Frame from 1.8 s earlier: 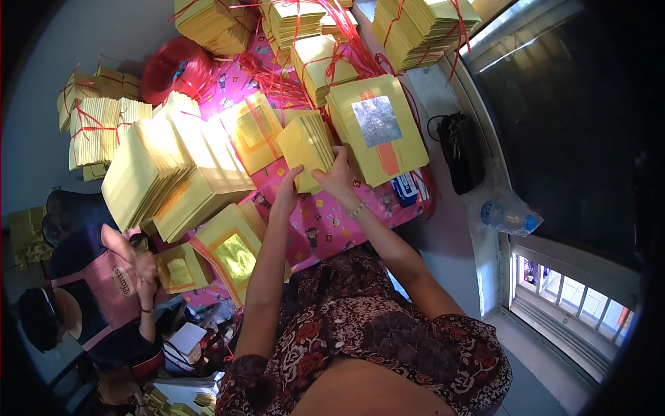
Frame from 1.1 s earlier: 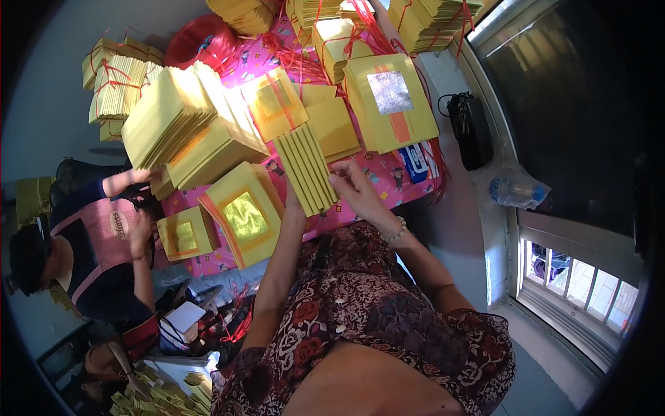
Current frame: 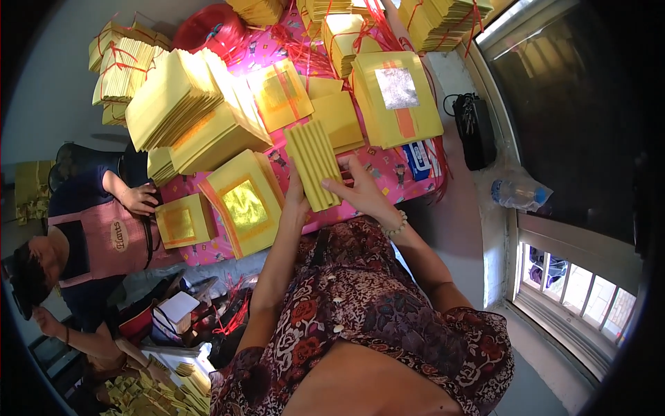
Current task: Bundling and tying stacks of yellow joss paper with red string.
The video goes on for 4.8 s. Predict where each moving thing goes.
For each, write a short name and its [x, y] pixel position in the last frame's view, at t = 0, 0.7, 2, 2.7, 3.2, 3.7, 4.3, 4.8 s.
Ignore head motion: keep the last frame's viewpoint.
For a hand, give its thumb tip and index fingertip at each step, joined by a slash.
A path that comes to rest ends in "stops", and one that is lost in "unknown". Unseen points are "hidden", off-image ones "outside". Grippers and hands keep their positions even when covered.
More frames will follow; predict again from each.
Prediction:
small stack of folded yellow joss paper: [314, 165] [303, 171] [304, 164] [307, 173] [321, 178] [316, 176] [316, 174] [322, 170]
thin batch of folded yellow joss paper: [339, 121] [331, 120] [330, 127] [327, 159] [346, 166] [339, 166] [337, 163] [343, 160]
left hand: [287, 156]/[319, 150] [277, 169]/[302, 162] [285, 161]/[306, 153] [291, 168]/[317, 161] [298, 167]/[324, 163] [298, 166]/[328, 159] [300, 162]/[329, 158] [293, 159]/[324, 153]
right hand: [328, 177]/[331, 166] [352, 126]/[357, 120] [340, 139]/[352, 130] [334, 172]/[337, 158] [337, 147]/[333, 143] [340, 172]/[334, 156] [333, 186]/[336, 155] [330, 191]/[339, 149]

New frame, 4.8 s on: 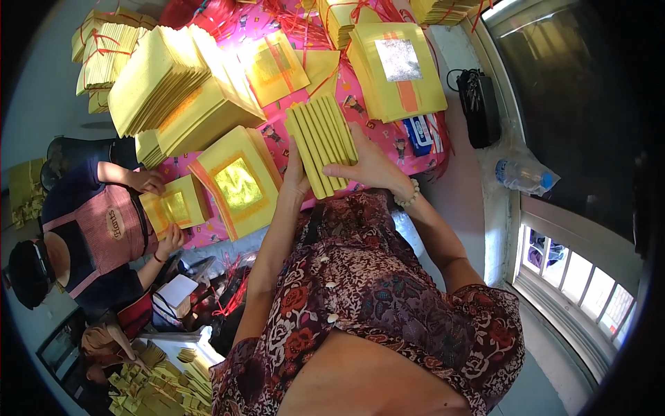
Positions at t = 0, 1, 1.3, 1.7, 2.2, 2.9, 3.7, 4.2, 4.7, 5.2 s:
small stack of folded yellow joss paper: [319, 147] [343, 148] [346, 157] [344, 148] [340, 157] [341, 153] [338, 166] [331, 156] [324, 156] [324, 156]
left hand: [288, 135]/[321, 128] [346, 167]/[322, 139] [350, 175]/[323, 139] [348, 169]/[327, 147] [329, 163]/[324, 162] [330, 162]/[305, 162] [328, 156]/[333, 139] [320, 146]/[328, 132] [304, 164]/[297, 145] [268, 229]/[256, 212]
right hand: [328, 169]/[337, 124] [348, 169]/[361, 131] [350, 181]/[361, 138] [348, 172]/[360, 132] [346, 161]/[344, 156] [348, 156]/[335, 158] [347, 172]/[362, 151] [340, 161]/[354, 145] [336, 154]/[344, 140] [291, 213]/[283, 200]

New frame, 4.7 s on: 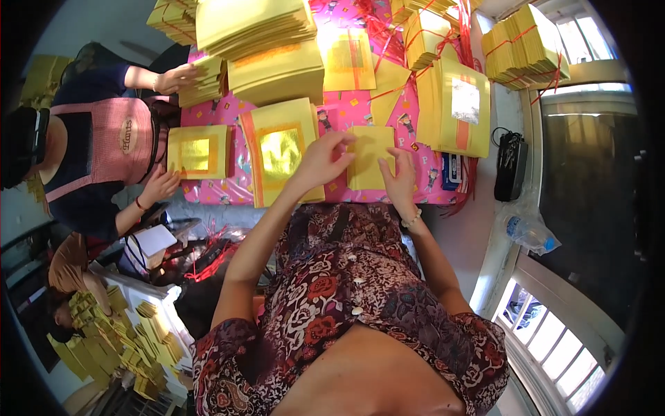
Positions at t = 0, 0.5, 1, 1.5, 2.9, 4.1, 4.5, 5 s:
thick bundle of folded yellow joss paper: [428, 40] [428, 40] [428, 40] [428, 40] [430, 46] [380, 36] [389, 85] [389, 85]
red tying string: [444, 41] [444, 41] [444, 41] [444, 41] [443, 45] [399, 31] [400, 89] [397, 91]
left hand: [352, 159]/[351, 139] [290, 209]/[285, 188] [290, 207]/[283, 184] [293, 202]/[289, 184] [396, 112]/[388, 99] [349, 63]/[363, 72] [358, 113]/[357, 113] [380, 119]/[383, 103]
right hand: [380, 161]/[391, 151] [319, 201]/[317, 186] [320, 188]/[324, 184] [334, 186]/[334, 175] [437, 42]/[438, 40] [393, 18]/[396, 19] [380, 74]/[381, 71] [394, 127]/[399, 128]

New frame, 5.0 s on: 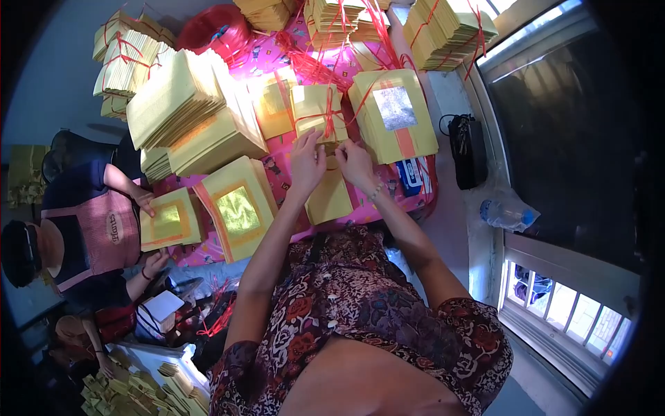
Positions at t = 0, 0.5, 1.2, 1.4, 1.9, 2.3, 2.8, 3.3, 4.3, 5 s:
red tying string: [328, 116] [330, 125] [328, 125] [330, 126] [334, 107] [321, 111] [326, 103] [308, 101] [279, 101] [279, 101]
folded yellow joss paper packet: hidden hidden hidden hidden hidden hidden hidden hidden [315, 107] [333, 171]
left hand: [320, 148]/[318, 133] [321, 154]/[317, 130] [321, 136]/[320, 125] [320, 132]/[319, 128] [322, 131]/[319, 130] [308, 116]/[306, 117] [302, 109]/[293, 118] [287, 91]/[291, 104] [309, 131]/[293, 120] [328, 190]/[320, 182]
right hand: [337, 149]/[342, 148] [342, 163]/[346, 163] [366, 180]/[373, 188] [345, 149]/[351, 149] [378, 33]/[361, 33] [342, 131]/[349, 117] [355, 94]/[351, 105] [320, 109]/[335, 93] [325, 129]/[322, 117] [347, 173]/[356, 150]

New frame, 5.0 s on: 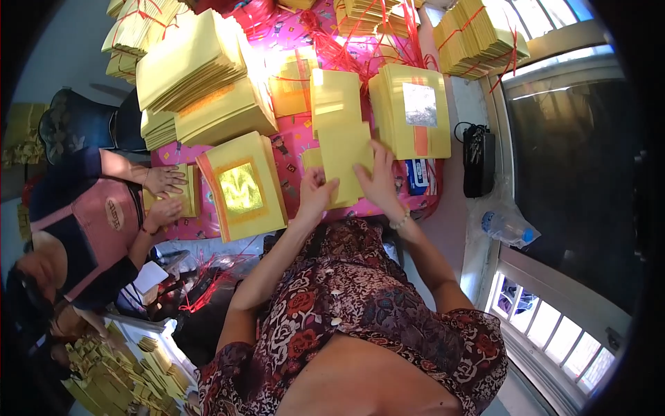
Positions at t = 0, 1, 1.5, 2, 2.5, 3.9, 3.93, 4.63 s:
folded yellow joss paper packet: [346, 161] [332, 175] [335, 177] [335, 177] [335, 177] hidden hidden hidden
large stack of plain yellow joss paper: [190, 60] [190, 60] [190, 60] [192, 63] [203, 49] [352, 171] [350, 171] [338, 169]
left hand: [337, 179]/[329, 170] [321, 194]/[310, 178] [324, 176]/[303, 149] [186, 85]/[218, 87] [190, 64]/[220, 78] [339, 171]/[331, 154] [338, 172]/[330, 157] [324, 172]/[314, 161]
right hand: [360, 165]/[373, 143] [344, 184]/[353, 163] [321, 108]/[323, 103] [205, 42]/[239, 40] [224, 32]/[237, 42] [373, 173]/[365, 156] [370, 171]/[363, 157] [353, 169]/[352, 159]

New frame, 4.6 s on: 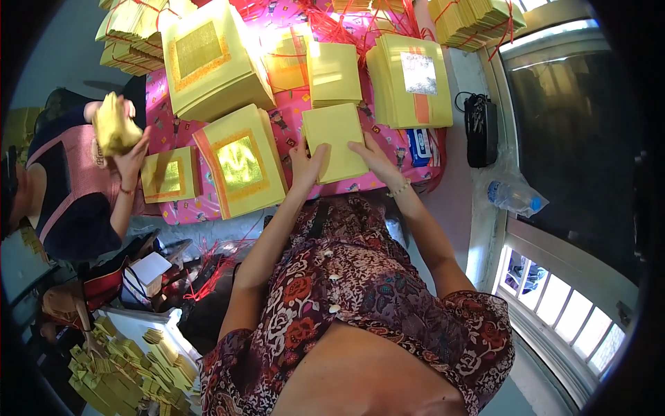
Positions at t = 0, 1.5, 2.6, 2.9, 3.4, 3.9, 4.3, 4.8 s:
large stack of plain yellow joss paper: [335, 142] [332, 151] [333, 155] [329, 156] [327, 156] stops
left hand: [320, 147]/[310, 137] [301, 150]/[316, 147] [301, 154]/[319, 151] [301, 157]/[315, 155] [298, 129]/[320, 131] [291, 129]/[316, 131] [295, 127]/[321, 131] [294, 137]/[315, 139]
right hand: [351, 142]/[350, 132] [356, 149]/[347, 144] [359, 164]/[352, 157] [355, 158]/[347, 151] [355, 116]/[336, 119] [357, 115]/[335, 121] [352, 118]/[331, 126] [353, 127]/[330, 132]

